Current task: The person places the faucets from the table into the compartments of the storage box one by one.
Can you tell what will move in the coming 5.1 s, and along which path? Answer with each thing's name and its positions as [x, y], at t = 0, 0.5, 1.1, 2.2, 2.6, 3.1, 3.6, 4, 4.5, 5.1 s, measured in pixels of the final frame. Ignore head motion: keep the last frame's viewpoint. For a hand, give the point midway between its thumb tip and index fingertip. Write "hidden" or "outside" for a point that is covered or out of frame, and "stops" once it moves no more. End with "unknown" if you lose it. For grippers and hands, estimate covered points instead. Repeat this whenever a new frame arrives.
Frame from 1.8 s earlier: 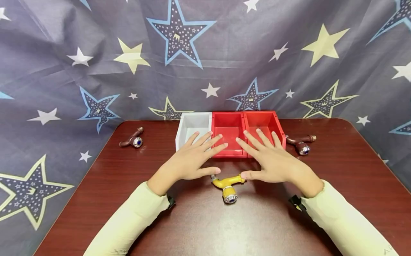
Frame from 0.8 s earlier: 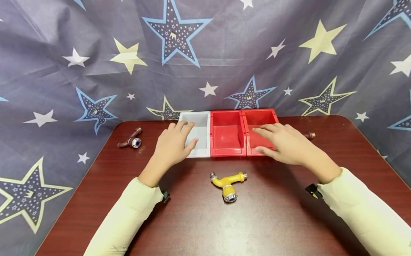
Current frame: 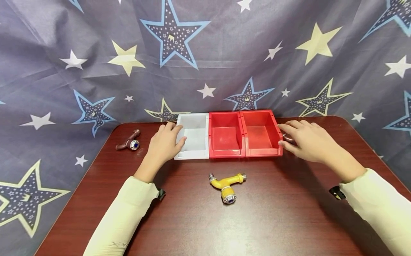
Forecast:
brown faucet: [288, 138] [288, 138] [288, 138] [293, 141] [294, 140] [294, 140] [292, 141] [291, 141] [295, 138] [294, 120]
right hand: [272, 134] [285, 137] [286, 142] [292, 146] [290, 143] [287, 142] [287, 145] [288, 145] [290, 143] [287, 126]

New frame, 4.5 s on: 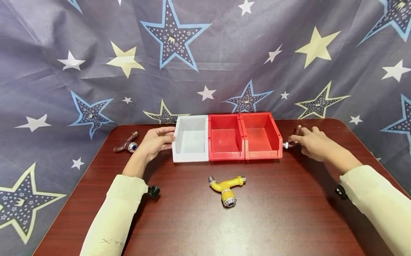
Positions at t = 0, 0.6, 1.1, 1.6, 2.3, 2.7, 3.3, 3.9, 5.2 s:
brown faucet: [296, 140] [295, 123] [273, 120] [261, 130] [255, 135] [254, 138] [255, 140] [258, 138] [258, 138]
right hand: [289, 145] [286, 128] [268, 124] [257, 132] [251, 137] [249, 139] [250, 138] [249, 137] [239, 153]

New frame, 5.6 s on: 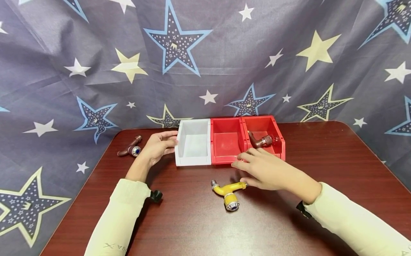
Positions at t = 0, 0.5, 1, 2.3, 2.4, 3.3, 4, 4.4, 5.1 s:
right hand: [231, 173] [220, 193] [220, 198] [228, 194] [229, 193] [218, 185] stops

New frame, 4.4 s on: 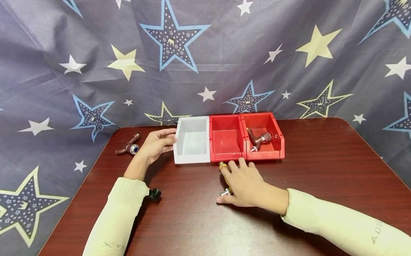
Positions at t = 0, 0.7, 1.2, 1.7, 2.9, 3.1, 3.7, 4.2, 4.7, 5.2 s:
yellow faucet: [229, 183] [228, 182] [230, 182] [230, 182] [228, 169] [227, 163] [224, 144] [224, 135] [220, 136] [220, 136]
right hand: [214, 183] [215, 184] [223, 189] [225, 188] [225, 177] [224, 171] [219, 150] [219, 140] [214, 138] [214, 140]

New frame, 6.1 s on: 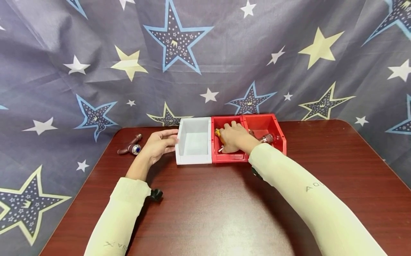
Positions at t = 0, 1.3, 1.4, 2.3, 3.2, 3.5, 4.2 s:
right hand: [217, 144] [216, 142] [216, 141] [217, 142] [234, 136] [242, 131] [262, 121]

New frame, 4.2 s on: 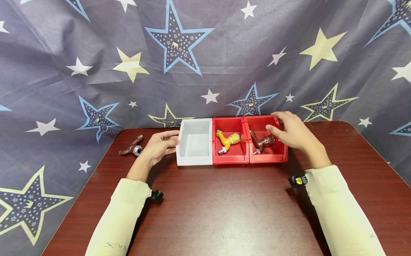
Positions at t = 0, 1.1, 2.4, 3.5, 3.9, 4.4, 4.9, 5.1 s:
left hand: [175, 137] [175, 137] [175, 137] [160, 132] [155, 135] [147, 139] [144, 143] [142, 144]
right hand: [263, 122] [277, 129] [276, 133] stops

